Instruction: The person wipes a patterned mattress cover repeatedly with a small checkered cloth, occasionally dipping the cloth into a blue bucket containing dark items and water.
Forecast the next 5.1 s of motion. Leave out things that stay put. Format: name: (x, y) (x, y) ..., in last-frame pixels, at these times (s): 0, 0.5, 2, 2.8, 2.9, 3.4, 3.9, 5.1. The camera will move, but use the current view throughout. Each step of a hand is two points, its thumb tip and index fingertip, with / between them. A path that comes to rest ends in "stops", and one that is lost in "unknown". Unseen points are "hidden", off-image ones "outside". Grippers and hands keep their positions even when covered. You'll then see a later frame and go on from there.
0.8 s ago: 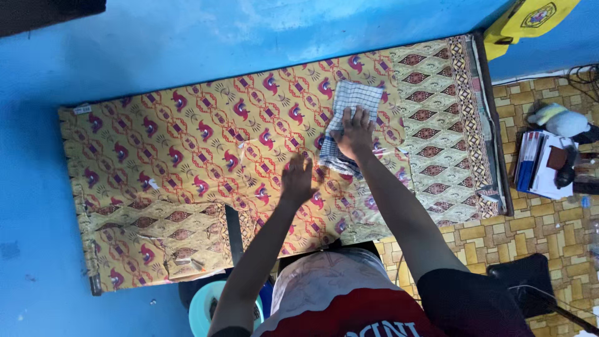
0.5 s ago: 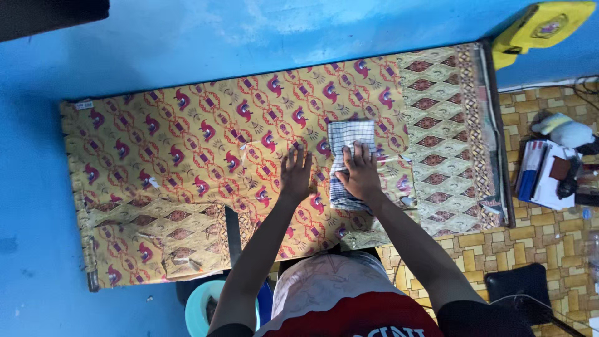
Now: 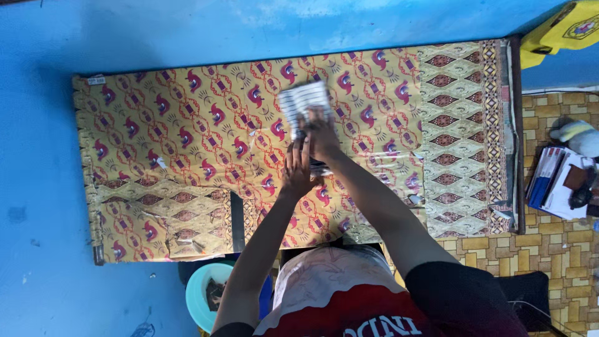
small checkered cloth: (307, 122) (382, 146) (211, 127) (184, 153) (193, 135) (107, 141) (184, 194) (264, 269)
left hand: (321, 177)/(307, 138) (324, 182)/(319, 140) (223, 178)/(207, 168) (177, 180)/(163, 166) (176, 186)/(157, 171) (171, 180)/(153, 168) (184, 234)/(162, 233) (242, 286)/(241, 272)
right hand: (302, 138)/(300, 120) (363, 153)/(379, 126) (204, 147)/(193, 123) (187, 172)/(172, 150) (185, 154)/(178, 125) (117, 168)/(93, 149) (174, 168)/(172, 174) (283, 217)/(276, 239)

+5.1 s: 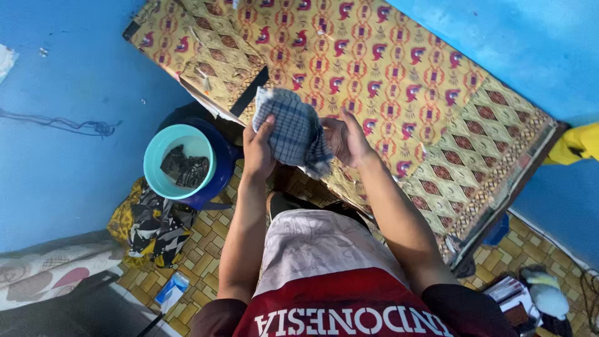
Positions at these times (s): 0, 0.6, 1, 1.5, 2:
small checkered cloth: (291, 129) (302, 158) (297, 42) (272, 116) (297, 154)
left hand: (271, 120)/(276, 113) (285, 136)/(289, 132) (267, 137)/(268, 117) (252, 138)/(251, 127) (273, 143)/(276, 140)
right hand: (343, 106)/(315, 122) (319, 162)/(316, 142) (294, 78)/(300, 65) (281, 136)/(268, 115) (320, 164)/(328, 155)

